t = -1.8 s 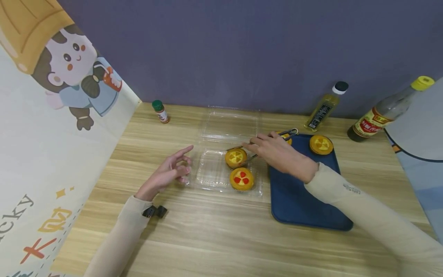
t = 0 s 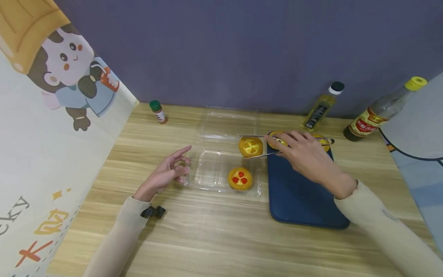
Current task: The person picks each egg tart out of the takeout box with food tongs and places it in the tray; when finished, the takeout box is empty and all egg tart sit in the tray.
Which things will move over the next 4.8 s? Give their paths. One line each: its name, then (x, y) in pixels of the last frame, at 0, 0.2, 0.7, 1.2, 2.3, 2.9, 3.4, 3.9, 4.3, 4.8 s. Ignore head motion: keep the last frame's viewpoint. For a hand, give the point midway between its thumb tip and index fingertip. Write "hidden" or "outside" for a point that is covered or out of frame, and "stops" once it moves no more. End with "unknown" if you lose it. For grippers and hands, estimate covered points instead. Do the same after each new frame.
metal food tongs: (287, 144) (303, 144) (330, 160) (316, 167) (316, 168) (319, 168) (304, 161) (276, 162) (268, 159) (266, 161)
egg tart with yellow-green fruit pieces: (251, 147) (264, 144) (290, 156) (279, 166) stops
egg tart with red strawberry pieces: (240, 178) (240, 178) (240, 178) (240, 178) (240, 178) (240, 178) (240, 178) (240, 177) (235, 171) (234, 169)
right hand: (274, 146) (288, 145) (316, 160) (300, 168) (301, 169) (305, 169) (288, 164) (266, 168) (257, 164) (253, 166)

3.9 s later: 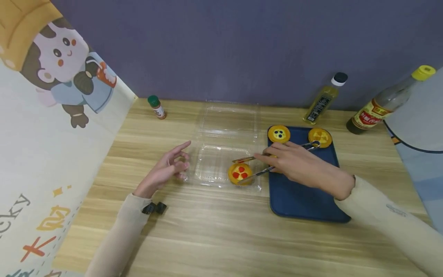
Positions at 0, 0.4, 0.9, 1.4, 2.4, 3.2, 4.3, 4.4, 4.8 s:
metal food tongs: (277, 158) (269, 154) (266, 156) (267, 152) (266, 150) (274, 152) (351, 157) (359, 160) (375, 169)
egg tart with red strawberry pieces: (240, 173) (235, 167) (234, 165) (234, 163) (234, 162) (237, 156) (300, 147) (307, 148) (324, 158)
right hand: (266, 163) (257, 160) (253, 162) (256, 157) (255, 155) (262, 156) (331, 153) (340, 156) (358, 165)

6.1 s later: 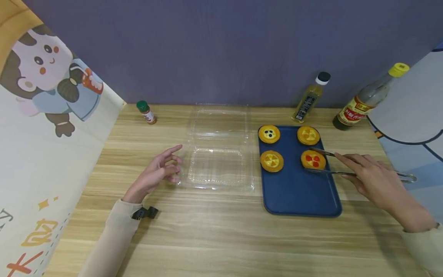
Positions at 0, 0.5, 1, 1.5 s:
metal food tongs: (360, 168) (359, 168) (352, 168) (353, 161)
right hand: (345, 168) (343, 166) (336, 164) (345, 153)

